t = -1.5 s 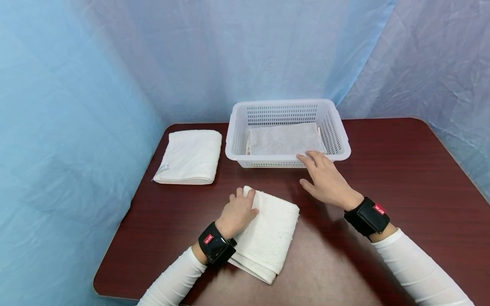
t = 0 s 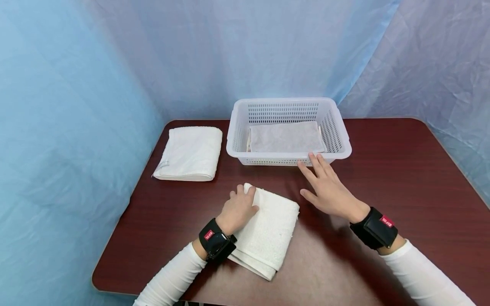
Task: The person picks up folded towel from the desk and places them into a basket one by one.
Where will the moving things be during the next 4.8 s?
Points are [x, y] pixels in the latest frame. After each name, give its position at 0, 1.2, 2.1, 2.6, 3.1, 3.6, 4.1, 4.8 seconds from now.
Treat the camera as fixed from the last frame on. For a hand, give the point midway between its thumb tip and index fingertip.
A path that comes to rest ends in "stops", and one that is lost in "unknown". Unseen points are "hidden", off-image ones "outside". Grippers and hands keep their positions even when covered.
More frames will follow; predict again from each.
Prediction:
right hand: [303, 177] [299, 191] [299, 198] [298, 203] [295, 206] [292, 207] [291, 206] [286, 208]

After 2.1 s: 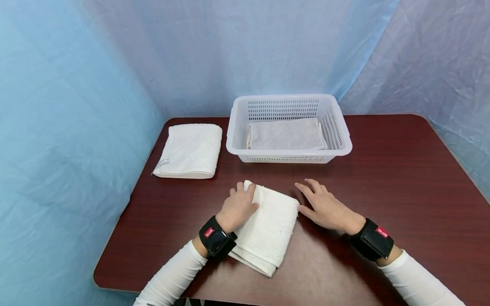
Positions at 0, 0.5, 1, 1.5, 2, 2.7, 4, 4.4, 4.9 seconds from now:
right hand: [299, 195] [298, 200] [295, 204] [292, 204] [291, 203] [287, 206] [285, 205] stops

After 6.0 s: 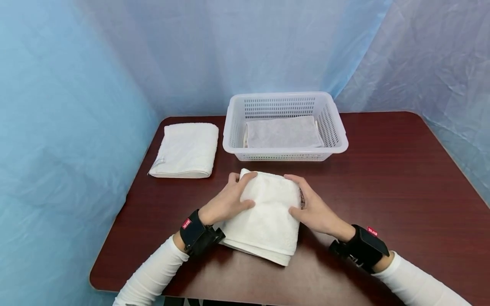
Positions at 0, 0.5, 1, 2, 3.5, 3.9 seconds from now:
folded white towel: [265, 217] [269, 207] [272, 200] [274, 195] [276, 175] hidden
left hand: [256, 186] [259, 179] [261, 173] [261, 168] [264, 149] unknown
right hand: [289, 193] [295, 183] [298, 176] [300, 169] [303, 149] unknown

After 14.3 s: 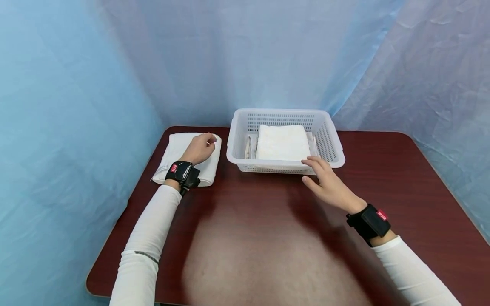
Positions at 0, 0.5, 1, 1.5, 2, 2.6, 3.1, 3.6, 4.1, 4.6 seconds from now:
left hand: [216, 141] [192, 138] [181, 141] [179, 146] [179, 150] [179, 151] [179, 152] [180, 153] stops

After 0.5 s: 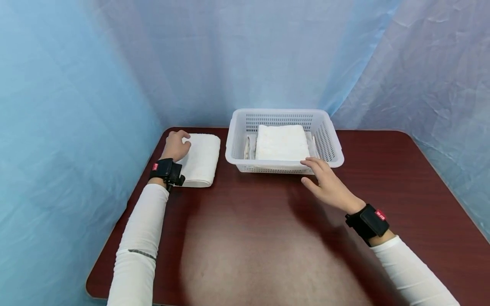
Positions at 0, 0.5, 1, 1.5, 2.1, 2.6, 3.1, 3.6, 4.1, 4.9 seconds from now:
left hand: [191, 139] [180, 142] [178, 147] [178, 151] [178, 152] [178, 153] [178, 154] stops

